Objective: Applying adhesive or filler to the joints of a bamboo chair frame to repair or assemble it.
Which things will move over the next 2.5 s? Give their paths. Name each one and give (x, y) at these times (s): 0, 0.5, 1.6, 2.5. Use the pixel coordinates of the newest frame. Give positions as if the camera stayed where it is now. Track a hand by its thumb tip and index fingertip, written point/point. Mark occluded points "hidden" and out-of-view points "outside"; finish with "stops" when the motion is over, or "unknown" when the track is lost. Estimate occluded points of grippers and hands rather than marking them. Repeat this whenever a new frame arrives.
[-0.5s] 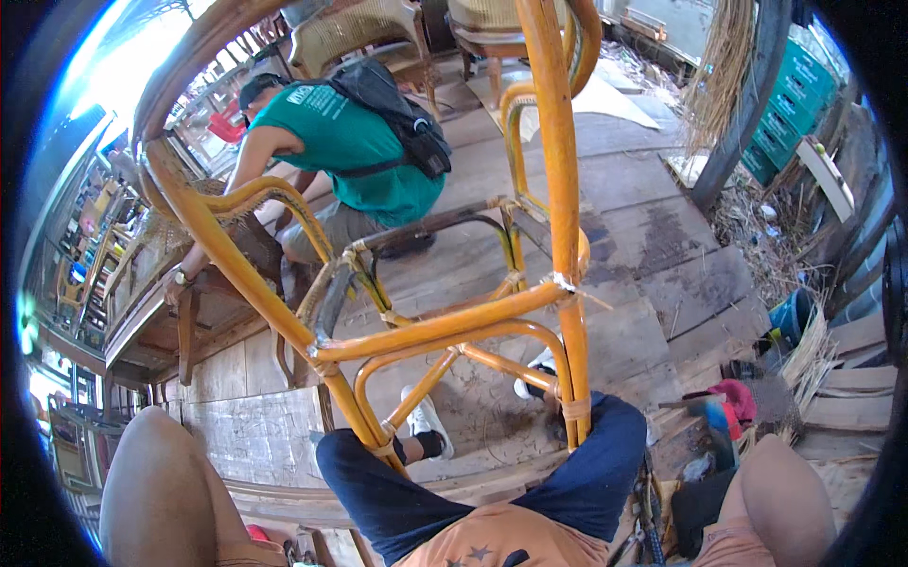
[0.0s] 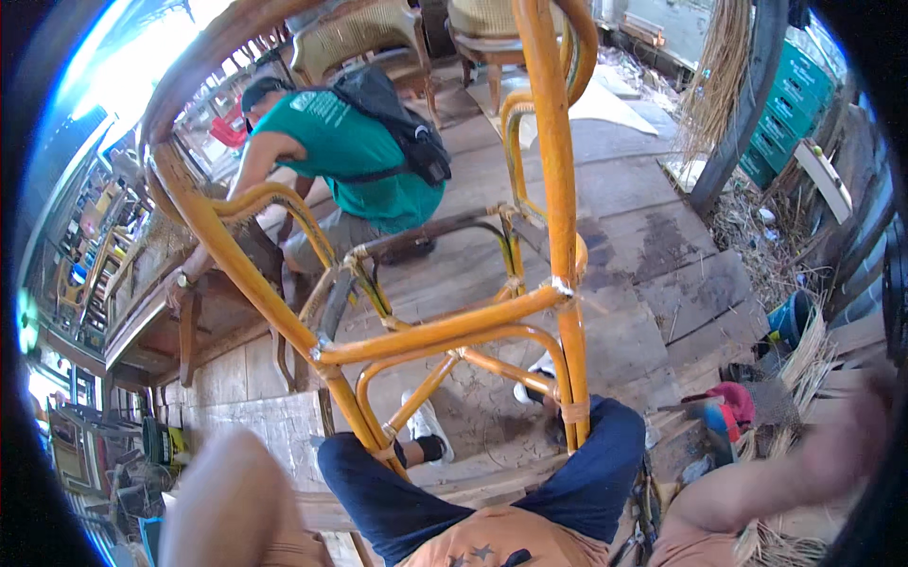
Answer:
left hand: (212, 512)/(202, 494) (542, 324)/(528, 286) (533, 327)/(518, 307) (536, 326)/(524, 298)

